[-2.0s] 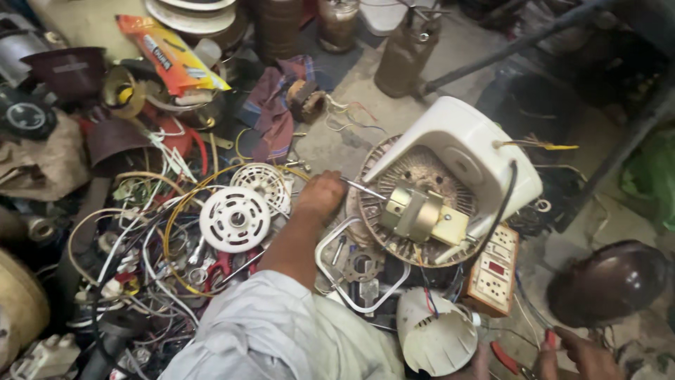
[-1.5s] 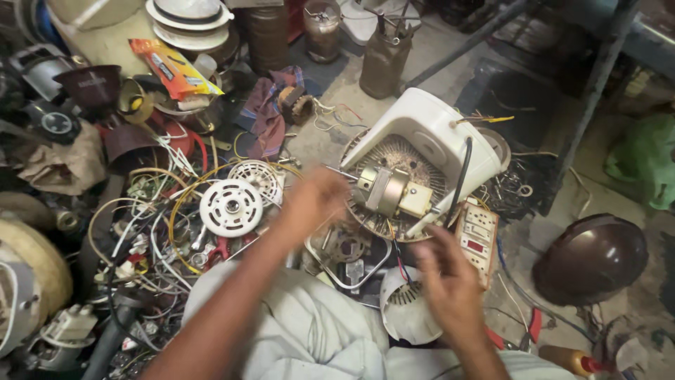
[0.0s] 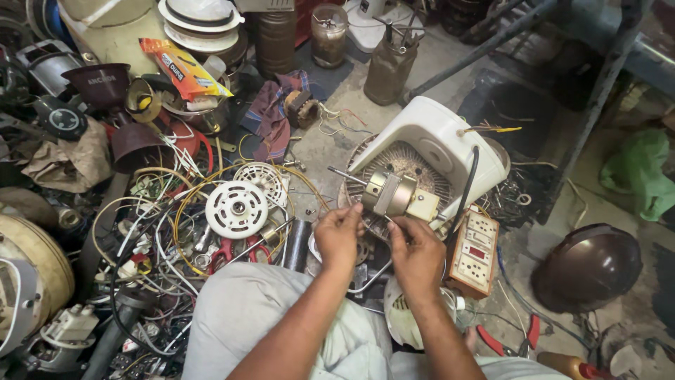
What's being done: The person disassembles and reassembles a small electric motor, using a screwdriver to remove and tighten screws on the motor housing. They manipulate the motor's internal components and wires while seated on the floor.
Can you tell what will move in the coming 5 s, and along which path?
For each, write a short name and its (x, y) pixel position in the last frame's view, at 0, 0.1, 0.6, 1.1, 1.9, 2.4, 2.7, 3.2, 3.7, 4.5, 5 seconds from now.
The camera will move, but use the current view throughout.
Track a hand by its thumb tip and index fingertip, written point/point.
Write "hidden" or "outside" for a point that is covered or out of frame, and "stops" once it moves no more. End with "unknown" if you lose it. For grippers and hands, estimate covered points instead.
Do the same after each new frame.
long thin screw: (388, 217) (386, 216) (376, 206) (377, 208) hidden hidden hidden hidden hidden hidden hidden
left hand: (359, 206)/(358, 210) (362, 206)/(359, 210) (367, 204)/(366, 200) (371, 207)/(367, 200) (375, 204)/(372, 202) (376, 202)/(377, 207) (377, 202)/(379, 210) (378, 203)/(379, 211) (378, 203)/(379, 211) (379, 204)/(380, 213) (374, 203)/(371, 210)
right hand: (393, 224)/(397, 220) (391, 223)/(397, 219) (383, 216)/(388, 211) (384, 216)/(388, 212) (391, 217)/(397, 209) (390, 216)/(402, 197) (389, 216)/(407, 198) (392, 210)/(405, 196) (392, 210)/(405, 198) (397, 210)/(407, 202) (399, 207)/(411, 199)

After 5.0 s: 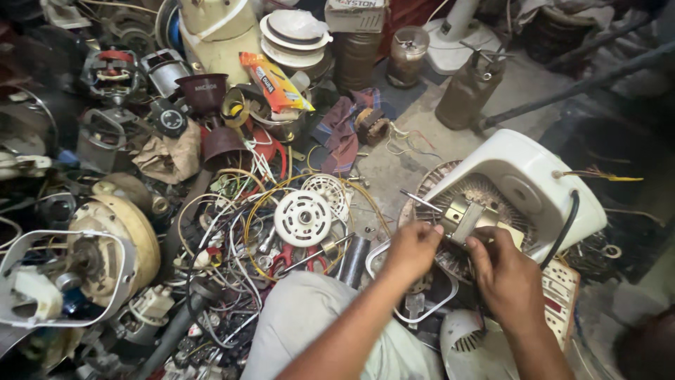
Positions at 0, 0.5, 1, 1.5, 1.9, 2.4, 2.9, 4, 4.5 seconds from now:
small metal electric motor with cream gearbox: (471, 222) (471, 225) (471, 225) (471, 225) (471, 225) (471, 225) (471, 225) (467, 229) (457, 248)
left hand: (438, 230)/(433, 237) (346, 198)/(346, 195) (315, 188)/(322, 169) (283, 174)/(289, 163) (302, 168)/(299, 168) (323, 182)/(319, 180) (407, 241)/(429, 230) (462, 180)/(454, 187) (447, 229)/(441, 231)
right hand: (471, 242)/(484, 234) (479, 283)/(494, 266) (480, 280)/(490, 264) (472, 280)/(483, 264) (470, 280)/(481, 263) (487, 275)/(496, 262) (496, 274)/(490, 259) (488, 208)/(491, 203) (478, 231)/(479, 227)

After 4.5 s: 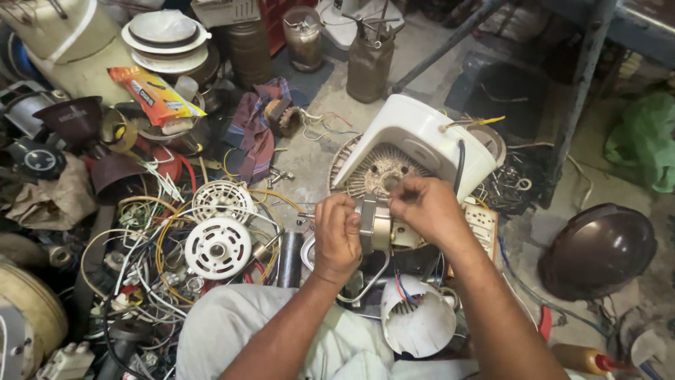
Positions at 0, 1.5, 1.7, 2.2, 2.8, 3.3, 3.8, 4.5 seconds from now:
left hand: (356, 211)/(353, 213) (365, 186)/(364, 185) (360, 187)/(359, 184) (359, 190)/(364, 181) (359, 192)/(361, 187) (364, 193)/(361, 195) (353, 196)/(357, 193) (350, 200)/(359, 194)
right hand: (391, 204)/(394, 199) (371, 213)/(384, 201) (372, 211)/(381, 203) (370, 211)/(379, 204) (368, 209)/(378, 201) (371, 209)/(381, 204) (380, 198)/(382, 202) (379, 196)/(382, 201)

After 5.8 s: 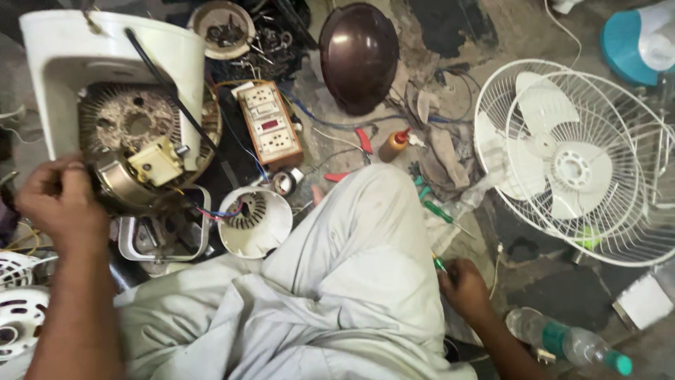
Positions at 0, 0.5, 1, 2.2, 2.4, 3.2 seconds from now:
small metal electric motor with cream gearbox: (132, 178) (131, 181) (109, 187) stops
green-handled screwdriver: (440, 265) (344, 209) (196, 122) (191, 129) (190, 123) (191, 123)
left hand: (73, 169)/(79, 167) (74, 173)/(70, 162) (53, 181)/(50, 168) stops

